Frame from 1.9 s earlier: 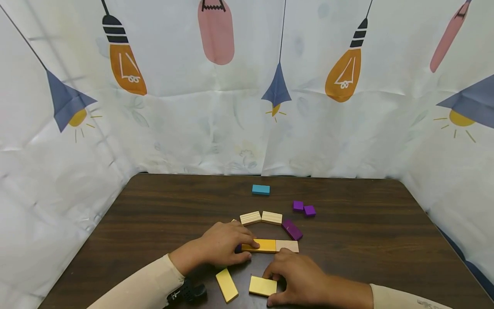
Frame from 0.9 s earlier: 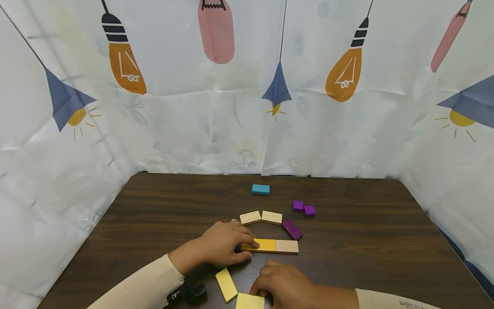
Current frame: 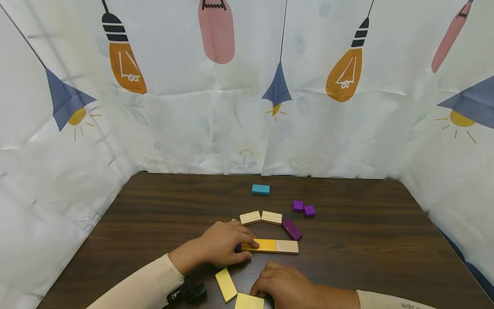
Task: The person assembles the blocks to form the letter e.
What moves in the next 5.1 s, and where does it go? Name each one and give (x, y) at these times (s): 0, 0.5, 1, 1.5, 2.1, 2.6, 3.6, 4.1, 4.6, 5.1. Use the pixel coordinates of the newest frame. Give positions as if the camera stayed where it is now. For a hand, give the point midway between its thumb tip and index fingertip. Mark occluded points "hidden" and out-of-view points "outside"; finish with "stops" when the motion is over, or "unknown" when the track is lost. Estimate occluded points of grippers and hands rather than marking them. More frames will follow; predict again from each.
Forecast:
blue rectangular block: (261, 190) (261, 190) (261, 190) (261, 190) (261, 190) (260, 190) (278, 183) (289, 195) (291, 211) (292, 232)
right hand: outside (250, 276) (257, 218) (257, 197) (257, 190) (257, 192) (277, 187) (288, 199) (291, 217) (293, 237)

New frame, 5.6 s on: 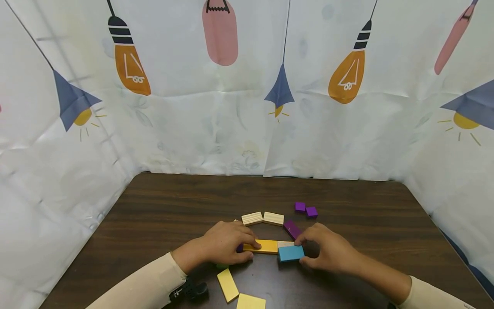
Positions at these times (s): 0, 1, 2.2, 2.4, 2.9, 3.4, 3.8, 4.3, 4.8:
blue rectangular block: (291, 253) (285, 287) (281, 302) stops
right hand: (293, 257) (285, 291) (280, 308) (280, 308) (280, 293) (295, 234) (305, 215) (306, 213) (308, 220)

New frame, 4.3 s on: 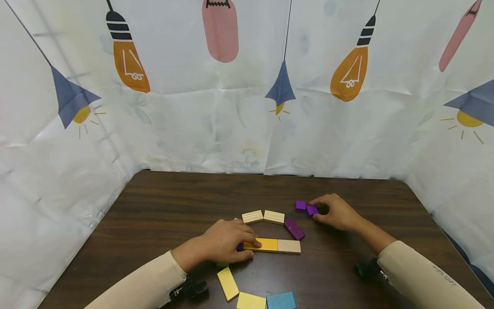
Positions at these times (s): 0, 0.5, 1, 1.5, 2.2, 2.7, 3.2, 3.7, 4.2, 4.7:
small purple cube: (313, 210) (315, 216) (313, 233) (308, 253) (303, 284) (302, 291) stops
right hand: (306, 212) (309, 219) (308, 238) (302, 258) (297, 288) (294, 296) (293, 298) (295, 247) (297, 214) (295, 207)

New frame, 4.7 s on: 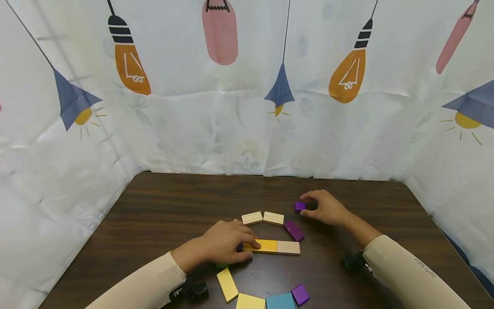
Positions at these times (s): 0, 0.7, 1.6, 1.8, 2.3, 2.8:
small purple cube: (300, 207) (303, 209) (309, 249) (310, 259) (311, 277) (311, 283)
right hand: (295, 208) (297, 212) (303, 253) (304, 264) (304, 281) (305, 289)

